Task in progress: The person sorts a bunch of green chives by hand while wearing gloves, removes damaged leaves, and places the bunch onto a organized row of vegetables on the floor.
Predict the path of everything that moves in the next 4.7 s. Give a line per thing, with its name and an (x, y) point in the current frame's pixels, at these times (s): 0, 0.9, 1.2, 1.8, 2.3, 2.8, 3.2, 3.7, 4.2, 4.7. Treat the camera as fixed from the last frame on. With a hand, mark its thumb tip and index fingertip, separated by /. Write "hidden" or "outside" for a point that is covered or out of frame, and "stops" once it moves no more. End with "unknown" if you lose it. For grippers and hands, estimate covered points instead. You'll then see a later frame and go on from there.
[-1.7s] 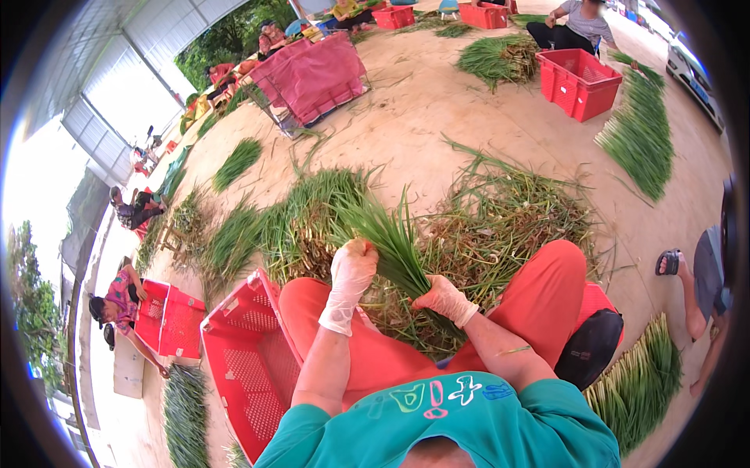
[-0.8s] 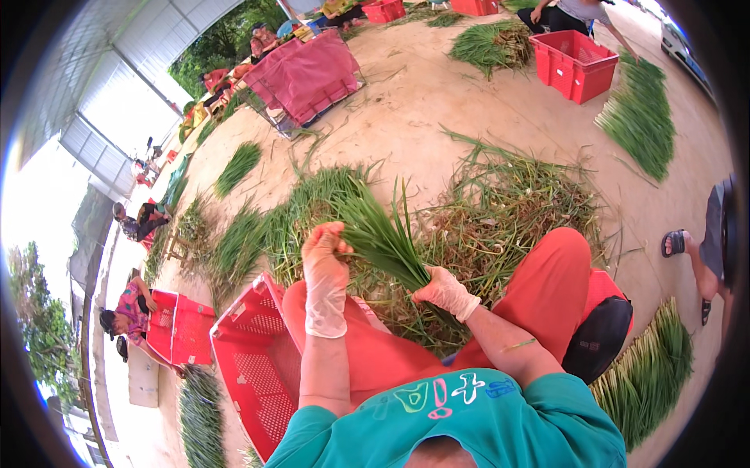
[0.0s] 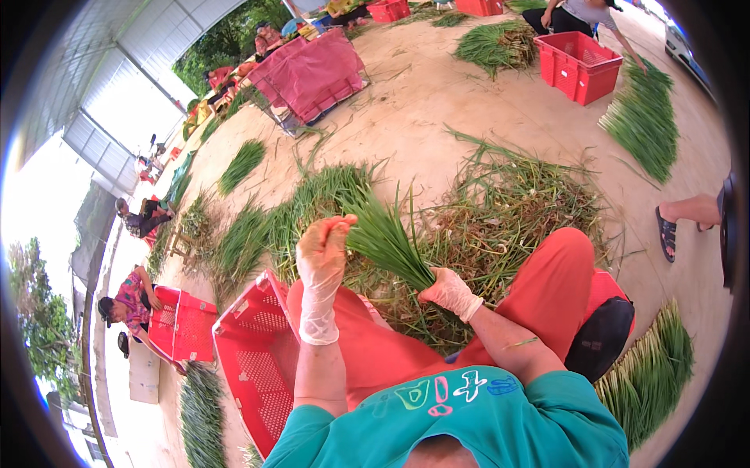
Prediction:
bunch of green chives: (408, 266) (406, 267) (401, 265) stops
left hand: (342, 223)/(346, 223) (361, 241)/(365, 242) (313, 232)/(306, 218) (321, 211)/(327, 208) (322, 211)/(332, 204) (354, 219)/(361, 214) (359, 220)/(363, 224) (348, 212)/(352, 215) (363, 240)/(364, 237) (338, 228)/(340, 223)

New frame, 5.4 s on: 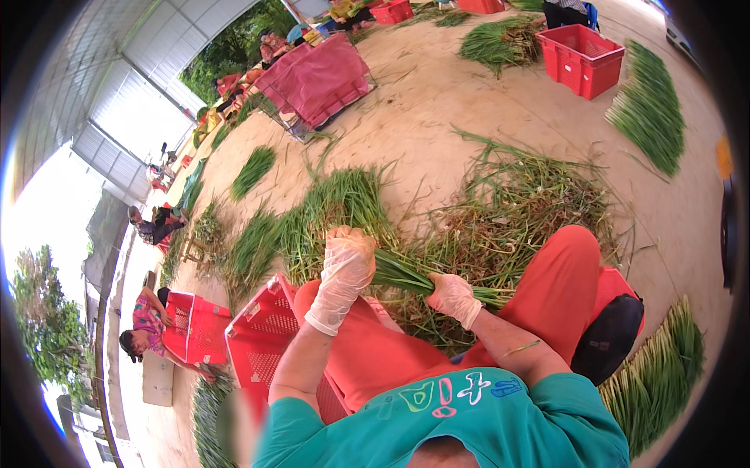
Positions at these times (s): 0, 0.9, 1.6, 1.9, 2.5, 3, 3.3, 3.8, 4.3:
bunch of green chives: (405, 275) (428, 249) (438, 253) (436, 257) (415, 257) (423, 235) (443, 245) (440, 249) (435, 248)
left hand: (369, 245)/(367, 246) (425, 259)/(418, 237) (393, 240)/(379, 222) (416, 243)/(407, 232) (384, 233)/(388, 224) (370, 214)/(376, 222) (396, 240)/(393, 210) (423, 233)/(421, 223) (399, 249)/(402, 246)
right hand: (429, 296)/(431, 285) (420, 292)/(417, 264) (430, 289)/(424, 273) (427, 292)/(422, 277) (418, 301)/(417, 286) (416, 280)/(413, 263) (435, 276)/(431, 264) (431, 288)/(427, 273) (426, 281)/(418, 263)

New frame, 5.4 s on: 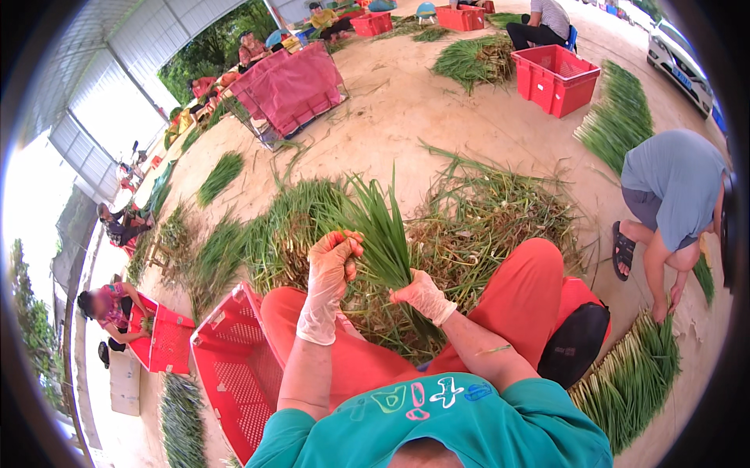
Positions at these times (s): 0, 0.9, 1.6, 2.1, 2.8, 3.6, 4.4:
bunch of green chives: (393, 264) (387, 262) (395, 261) (401, 264) (397, 261) (450, 219) (470, 218)
left hand: (351, 237)/(353, 239) (361, 237)/(363, 231) (396, 271)/(377, 247) (383, 264)/(378, 241) (379, 237)/(374, 234) (405, 297)/(391, 252) (368, 302)/(368, 298)
right hand: (392, 295)/(390, 283) (389, 296)/(388, 282) (384, 293)/(382, 271) (387, 298)/(380, 279) (391, 292)/(390, 279) (452, 190)/(450, 187) (498, 185)/(494, 181)

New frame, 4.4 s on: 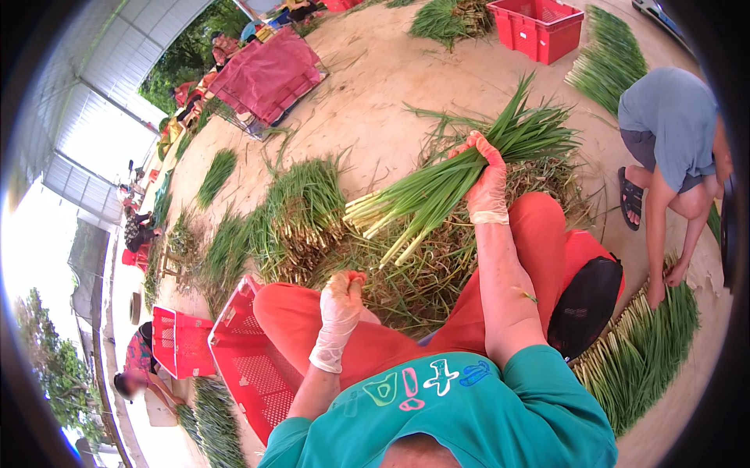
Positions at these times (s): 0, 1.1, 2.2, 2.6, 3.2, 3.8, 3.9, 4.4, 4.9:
bunch of green chives: (455, 178) (442, 193) (446, 188) (443, 190) (440, 196) (422, 202) (431, 198) (425, 206) (427, 206)
left hand: (363, 277)/(363, 274) (366, 252)/(367, 250) (352, 283)/(349, 271) (375, 277)/(369, 268) (362, 263)/(362, 258) (356, 264)/(358, 260) (333, 276)/(336, 275) (366, 269)/(366, 262) (372, 265)/(370, 261)
right hand: (480, 139)/(475, 135) (453, 159)/(450, 161) (466, 151)/(462, 149) (460, 151)/(457, 152) (467, 149)/(462, 148) (447, 158)/(440, 155) (456, 156)/(449, 150) (442, 168)/(436, 161) (440, 168)/(433, 160)

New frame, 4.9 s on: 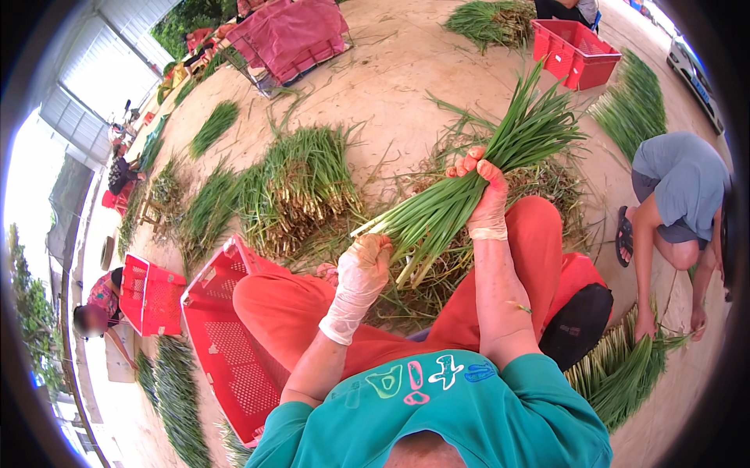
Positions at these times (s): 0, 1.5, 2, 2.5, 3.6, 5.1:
bunch of green chives: (459, 199) (508, 190) (500, 200) (485, 197) (488, 187) (475, 190)
left hand: (386, 248)/(384, 244) (346, 272)/(346, 261) (381, 244)/(386, 244) (391, 246)/(393, 243) (340, 265)/(340, 257) (401, 258)/(406, 260)
right hand: (483, 165)/(476, 155) (549, 172)/(545, 156) (536, 180)/(532, 164) (523, 171)/(518, 159) (519, 161)/(514, 151) (497, 160)/(493, 152)

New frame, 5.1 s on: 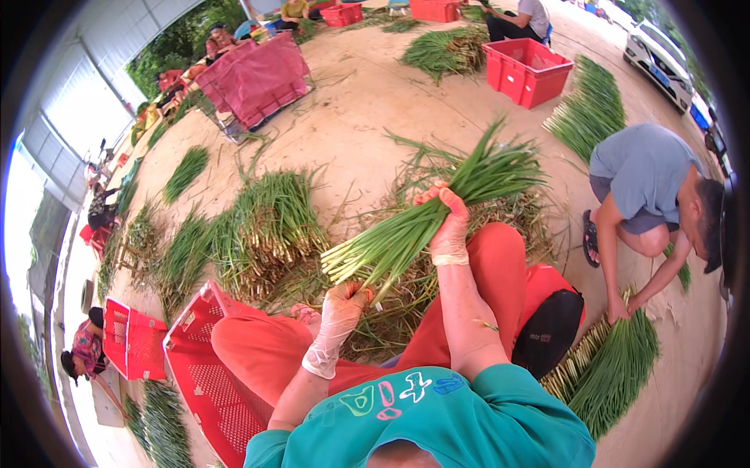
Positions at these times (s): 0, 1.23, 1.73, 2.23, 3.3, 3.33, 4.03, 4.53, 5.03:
bunch of green chives: (424, 220) (426, 218) (402, 231) (401, 234) (395, 226) (396, 223) (388, 231) stops
left hand: (363, 291)/(368, 292) (326, 294)/(326, 293) (354, 266)/(355, 260) (355, 273)/(356, 263) (328, 261)/(325, 244) (330, 264)/(322, 243) (354, 281)/(354, 257) (361, 271)/(363, 267) (354, 283)/(357, 266)
right hand: (441, 189)/(438, 182) (457, 186)/(451, 188) (436, 193)/(431, 196) (429, 196)/(423, 199) (389, 218)/(383, 210) (389, 217)/(384, 209) (384, 218)/(374, 219) (382, 222)/(373, 221) (388, 215)/(379, 215)

